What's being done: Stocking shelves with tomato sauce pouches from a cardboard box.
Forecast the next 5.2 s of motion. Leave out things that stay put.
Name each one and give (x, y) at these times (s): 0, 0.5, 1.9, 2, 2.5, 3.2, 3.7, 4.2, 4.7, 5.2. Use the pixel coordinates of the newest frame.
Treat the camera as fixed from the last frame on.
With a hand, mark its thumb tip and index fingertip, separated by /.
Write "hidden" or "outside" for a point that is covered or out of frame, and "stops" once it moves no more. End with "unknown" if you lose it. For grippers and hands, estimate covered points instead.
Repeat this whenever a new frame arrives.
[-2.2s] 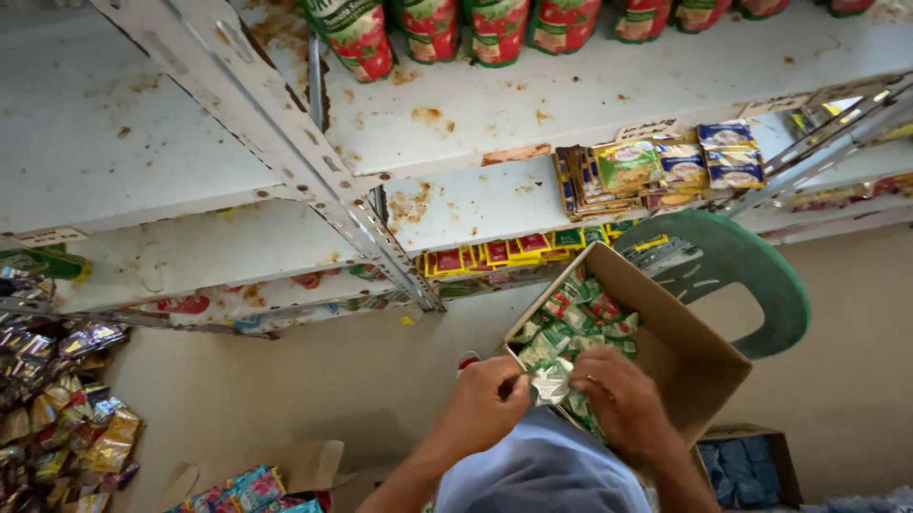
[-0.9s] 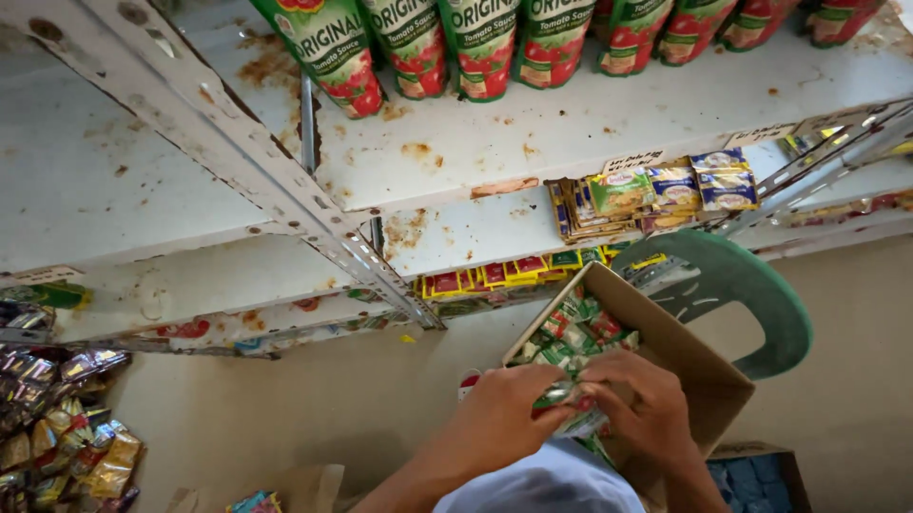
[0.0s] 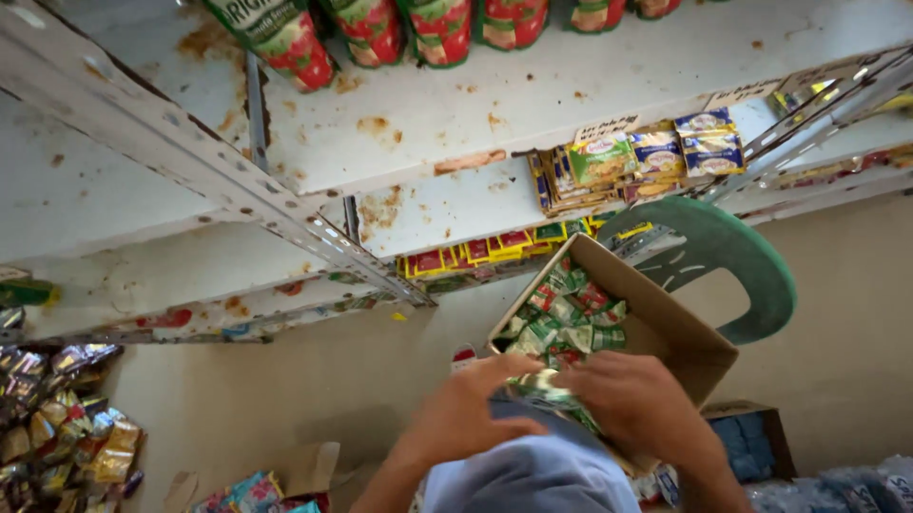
green Del Monte tomato sauce pouch: (539, 385) (621, 401) (529, 313) (526, 275) (369, 85) (345, 80) (336, 136) stops
green Del Monte tomato sauce pouch: hidden hidden hidden hidden hidden hidden hidden hidden (598, 334) (659, 363)
left hand: (537, 423)/(529, 370) (622, 408)/(631, 395) (498, 308)/(498, 291) (479, 295)/(468, 252) (395, 201)/(340, 158) (393, 197)/(352, 154) (532, 322)/(536, 308) (548, 413)/(546, 410) (582, 405)/(563, 374) (663, 381)/(658, 368)
right hand: (584, 405)/(564, 380) (648, 398)/(684, 387) (540, 352)/(533, 313) (525, 319)/(520, 283) (377, 137)/(382, 113) (397, 164)/(401, 98) (613, 335)/(610, 331) (592, 350)/(591, 352) (599, 340)/(598, 355) (702, 343)/(682, 361)

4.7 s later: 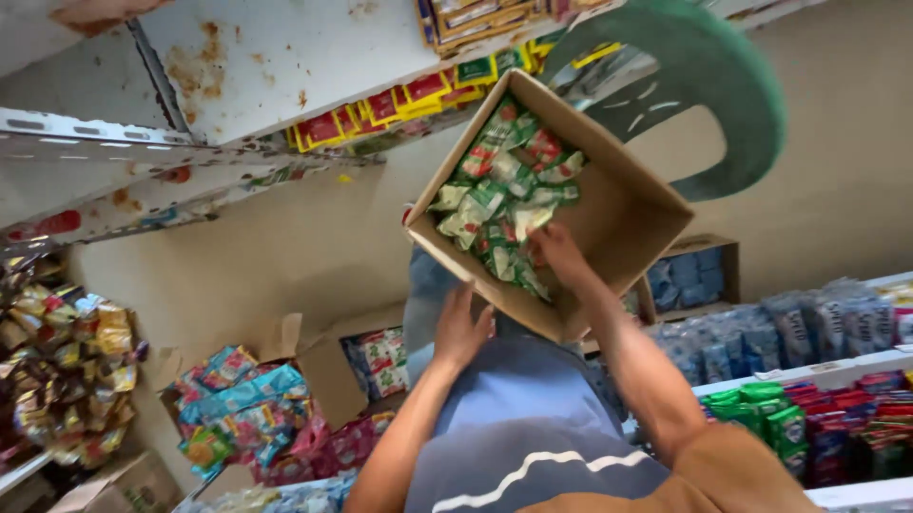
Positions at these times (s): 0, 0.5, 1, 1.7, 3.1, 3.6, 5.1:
green Del Monte tomato sauce pouch: (531, 221) (560, 277) (563, 297) (409, 213) outside outside outside
left hand: (490, 314)/(471, 279) (564, 300)/(563, 282) (562, 352)/(567, 319) (437, 306)/(442, 261) (33, 26)/outside (21, 16)/outside (465, 276)/(464, 269)
right hand: (531, 228)/(529, 246) (616, 255)/(588, 278) (604, 257)/(594, 261) (470, 340)/(486, 287) outside outside (488, 268)/(494, 251)

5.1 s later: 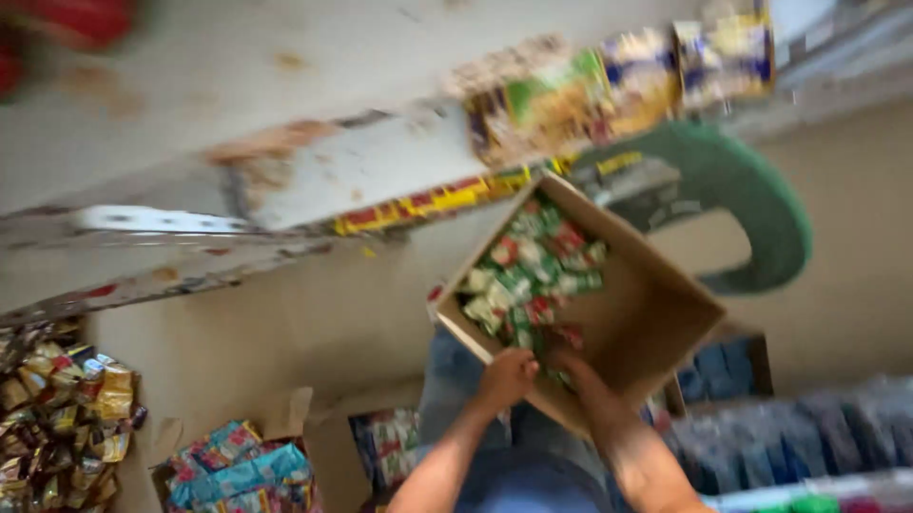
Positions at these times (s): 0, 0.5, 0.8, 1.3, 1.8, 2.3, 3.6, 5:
green Del Monte tomato sauce pouch: hidden hidden (545, 334) (620, 376) (651, 394) (519, 340) (316, 25) outside
left hand: (534, 367)/(531, 359) (536, 341)/(531, 335) (532, 344)/(530, 320) (604, 395)/(611, 355) (631, 396)/(632, 376) (531, 334)/(555, 299) (338, 86)/(279, 18) (299, 97)/(282, 67)
right hand: (546, 355)/(551, 337) (535, 358)/(539, 360) (547, 353)/(548, 354) (646, 336)/(637, 343) (705, 341)/(703, 328) (574, 408)/(594, 349) (378, 117)/(375, 91) (395, 25)/outside

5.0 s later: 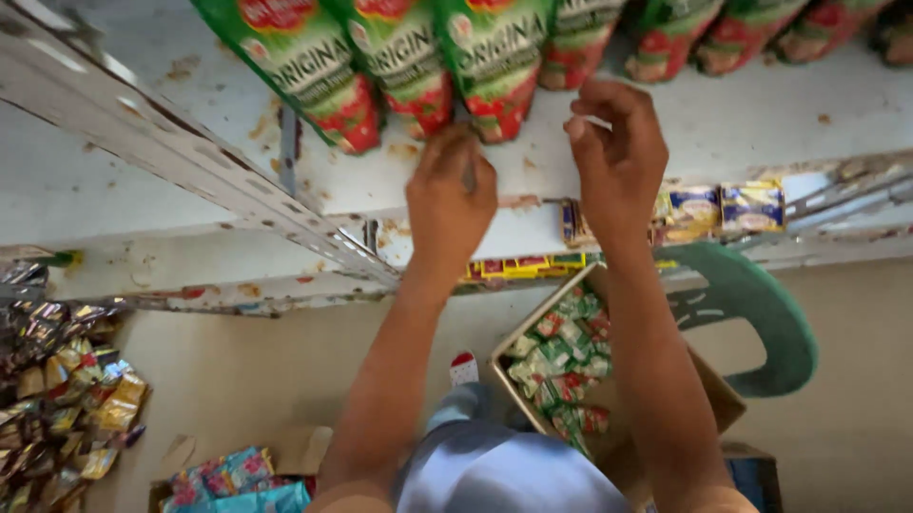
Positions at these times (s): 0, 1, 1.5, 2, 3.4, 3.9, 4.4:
green Del Monte tomato sauce pouch: hidden hidden (617, 369) (679, 382) (736, 285) (618, 67) (587, 52)
left hand: (479, 157)/(474, 136) (583, 408)/(577, 406) (579, 398)/(572, 395) (642, 338)/(658, 345) (673, 338)/(653, 262) (575, 179)/(554, 133) (562, 168)/(547, 127)
right hand: (575, 125)/(593, 93) (607, 377)/(613, 366) (634, 390)/(634, 384) (704, 467)/(719, 460) (680, 324)/(676, 298) (591, 125)/(600, 106) (571, 113)/(595, 95)

